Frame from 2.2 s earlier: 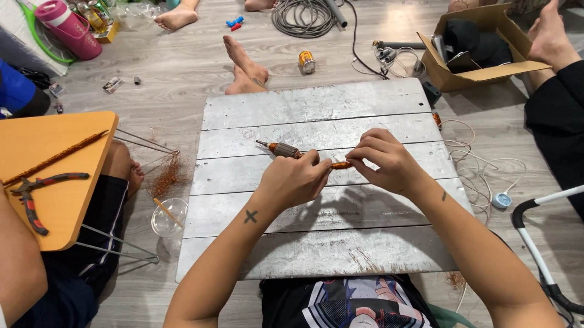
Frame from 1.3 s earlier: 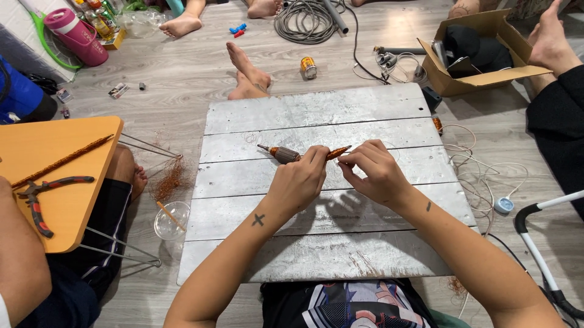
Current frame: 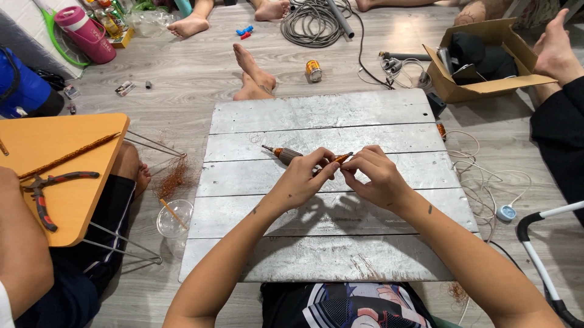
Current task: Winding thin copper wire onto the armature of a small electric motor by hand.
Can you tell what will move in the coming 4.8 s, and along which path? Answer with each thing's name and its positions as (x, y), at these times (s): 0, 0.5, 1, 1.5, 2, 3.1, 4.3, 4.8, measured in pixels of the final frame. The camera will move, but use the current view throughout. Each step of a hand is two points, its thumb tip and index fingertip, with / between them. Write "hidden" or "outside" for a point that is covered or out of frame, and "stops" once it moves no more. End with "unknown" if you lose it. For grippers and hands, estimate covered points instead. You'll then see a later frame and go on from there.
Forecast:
thin metal rod wound with copper wire: (335, 161) (334, 160) (321, 147) (300, 140) (300, 139) (322, 146) (317, 148) (333, 161)
left hand: (336, 164)/(336, 165) (337, 164)/(337, 168) (321, 146)/(327, 160) (296, 134)/(305, 144) (292, 131)/(305, 143) (319, 145)/(327, 161) (316, 146)/(324, 159) (332, 161)/(337, 175)
right hand: (344, 168)/(342, 166) (343, 170)/(341, 168) (353, 158)/(345, 150) (355, 156)/(350, 153) (346, 171)/(340, 169) (387, 142)/(404, 163) (339, 182)/(333, 167) (340, 177)/(343, 179)

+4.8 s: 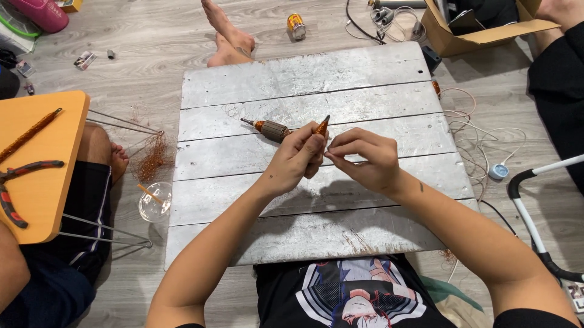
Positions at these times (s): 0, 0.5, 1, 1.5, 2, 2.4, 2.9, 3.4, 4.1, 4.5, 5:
thin metal rod wound with copper wire: (319, 133) (326, 134) (331, 136) (323, 129) (312, 120) (315, 124) (322, 132) (322, 133) (319, 132) (300, 116) (290, 114)
left hand: (319, 132)/(325, 149) (323, 134)/(327, 155) (328, 138)/(333, 158) (319, 131)/(328, 147) (314, 125)/(322, 131) (319, 130)/(324, 134) (326, 138)/(335, 141) (327, 141)/(332, 144) (325, 138)/(330, 144) (307, 121)/(313, 125) (297, 118)/(303, 122)
right hand: (328, 150)/(331, 152) (338, 136)/(344, 140) (351, 123)/(357, 134) (344, 133)/(352, 131) (345, 135)/(346, 130) (345, 135)/(346, 132) (336, 139)/(337, 138) (343, 134)/(342, 130) (361, 130)/(374, 129) (389, 118)/(363, 85) (359, 119)/(355, 91)

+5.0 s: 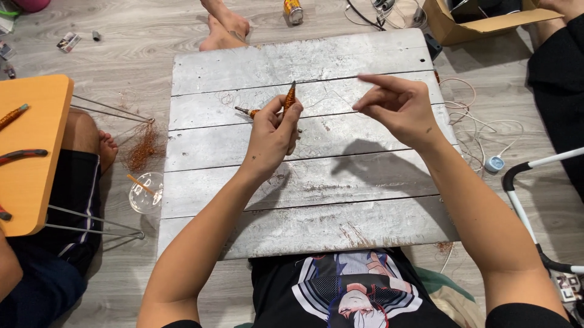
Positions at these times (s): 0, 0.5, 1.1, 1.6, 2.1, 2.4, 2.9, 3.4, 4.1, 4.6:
thin metal rod wound with copper wire: (289, 101) (293, 102) (295, 104) (300, 107) (303, 108) (292, 104) (296, 104) (296, 104) stops
left hand: (297, 105)/(303, 110) (301, 104)/(307, 111) (307, 108)/(308, 111) (308, 109)/(312, 116) (313, 111)/(315, 118) (303, 106)/(306, 112) (306, 106)/(310, 112) (306, 106)/(310, 112) (312, 111)/(312, 118) (310, 110)/(312, 117)
right hand: (362, 108)/(358, 77) (358, 122)/(351, 123) (391, 74)/(378, 60) (420, 63)/(418, 92) (402, 78)/(426, 107) (379, 119)/(409, 135) (411, 74)/(413, 87) (403, 73)/(414, 74) (388, 95)/(386, 58) (401, 74)/(401, 102)

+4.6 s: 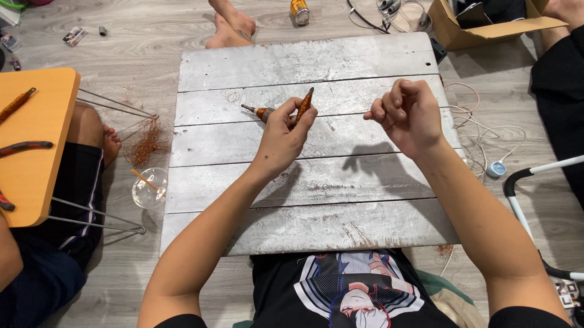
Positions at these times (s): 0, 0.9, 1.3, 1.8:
right hand: (405, 78)/(405, 104) (404, 83)/(406, 105) (414, 82)/(391, 77) (407, 72)/(395, 84)

